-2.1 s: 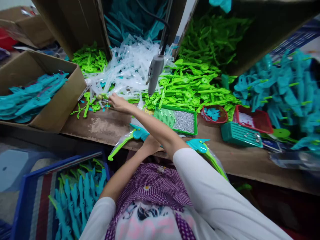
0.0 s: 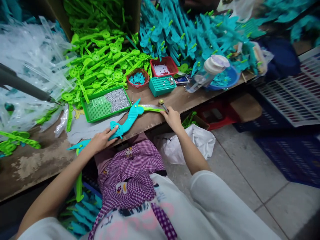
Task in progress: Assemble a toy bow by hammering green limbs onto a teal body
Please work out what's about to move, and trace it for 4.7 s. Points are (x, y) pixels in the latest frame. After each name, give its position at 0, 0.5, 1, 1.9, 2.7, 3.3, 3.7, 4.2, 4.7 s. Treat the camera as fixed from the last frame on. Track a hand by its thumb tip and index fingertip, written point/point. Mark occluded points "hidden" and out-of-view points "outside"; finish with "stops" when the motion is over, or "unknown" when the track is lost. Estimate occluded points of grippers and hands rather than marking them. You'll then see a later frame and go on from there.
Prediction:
teal toy bow with green limbs: (117, 130) (116, 133) (114, 133) (118, 138) (113, 130) (112, 129) (119, 122) (117, 126) (117, 127)
small hammer with black handle: (165, 108) (165, 113) (175, 119) (186, 114) (160, 116) (176, 116) (164, 114) (104, 142) (86, 133)
left hand: (116, 140)/(118, 127) (115, 141)/(117, 129) (120, 132)/(113, 113) (145, 112)/(144, 114) (137, 120)/(139, 106) (137, 120)/(138, 105) (144, 116)/(144, 101) (81, 173)/(69, 172) (76, 169)/(77, 171)
right hand: (162, 112)/(165, 113) (164, 114)/(164, 116) (167, 119)/(167, 120) (177, 117)/(179, 117) (161, 121)/(159, 122) (171, 118)/(170, 120) (164, 115)/(161, 118) (104, 145)/(107, 146) (87, 135)/(92, 137)

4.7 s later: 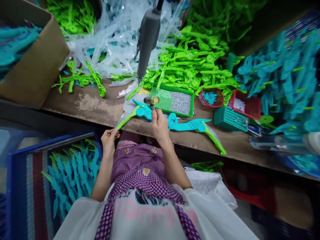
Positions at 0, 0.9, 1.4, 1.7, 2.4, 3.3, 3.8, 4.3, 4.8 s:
teal toy bow with green limbs: (173, 122) (170, 122) (169, 124) (168, 124) (165, 125) (164, 126) (139, 134) (146, 143) (152, 150)
small hammer with black handle: (154, 109) (144, 117) (129, 127) (149, 99) (138, 97) stops
thin metal hook tool: (194, 111) (194, 111) (194, 111) (194, 111) (194, 111) (194, 111) (194, 111) (194, 111) (173, 123)
left hand: (117, 129)/(113, 130) (117, 129)/(115, 131) (118, 128)/(115, 131) (117, 129)/(114, 131) (106, 138)/(104, 139) (107, 136)/(107, 123) (126, 116)/(129, 116) unknown
right hand: (152, 111)/(148, 115) (139, 120)/(140, 122) (129, 129)/(132, 129) (149, 106)/(149, 106) (134, 120)/(134, 107) (132, 107)/(132, 110) (163, 110)/(158, 102) (194, 112)/(193, 109) (176, 132)/(170, 134)

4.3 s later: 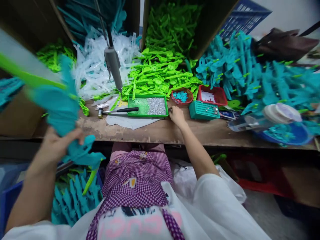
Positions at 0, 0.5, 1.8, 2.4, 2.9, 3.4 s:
teal toy bow with green limbs: (127, 147) (138, 153) (134, 158) (140, 176) stops
thin metal hook tool: (170, 110) (147, 123) (162, 143) hidden hidden hidden
right hand: (170, 110)/(169, 108) (149, 131)/(148, 135) (153, 142)/(157, 144) (166, 168)/(170, 171) (173, 168)/(172, 172) (154, 159)/(159, 157)

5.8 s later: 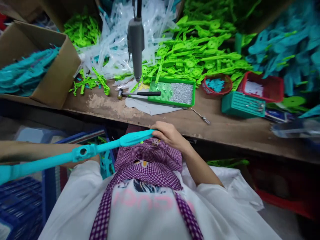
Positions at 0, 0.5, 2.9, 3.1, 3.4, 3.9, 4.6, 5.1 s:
teal toy bow with green limbs: (84, 153) (146, 119) (159, 121) (161, 116) (163, 114) (150, 123) (112, 141) (94, 172)
right hand: (152, 131)/(148, 130) (203, 119)/(200, 123) (266, 124)/(232, 123) (258, 120)/(230, 122) (260, 125)/(231, 123) (265, 126)/(227, 122) (156, 117)/(150, 110) (111, 153)/(115, 154)

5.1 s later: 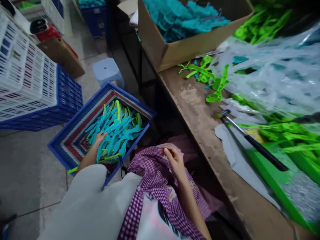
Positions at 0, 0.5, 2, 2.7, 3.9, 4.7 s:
teal toy bow with green limbs: (127, 136) (104, 132) hidden hidden hidden hidden
teal bow body without limbs: hidden hidden hidden (235, 119) (306, 192) (277, 198)
right hand: (164, 148)/(161, 149) (153, 145)/(154, 147) (209, 171)/(198, 169) (254, 148)/(222, 133) outside/(316, 195) (307, 230)/(282, 209)

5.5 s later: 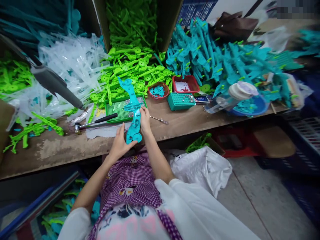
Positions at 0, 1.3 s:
teal bow body without limbs: (134, 106) (127, 100)
left hand: (134, 141)/(124, 126) (134, 131)/(131, 126)
right hand: (140, 107)/(139, 106) (210, 116)/(209, 115)

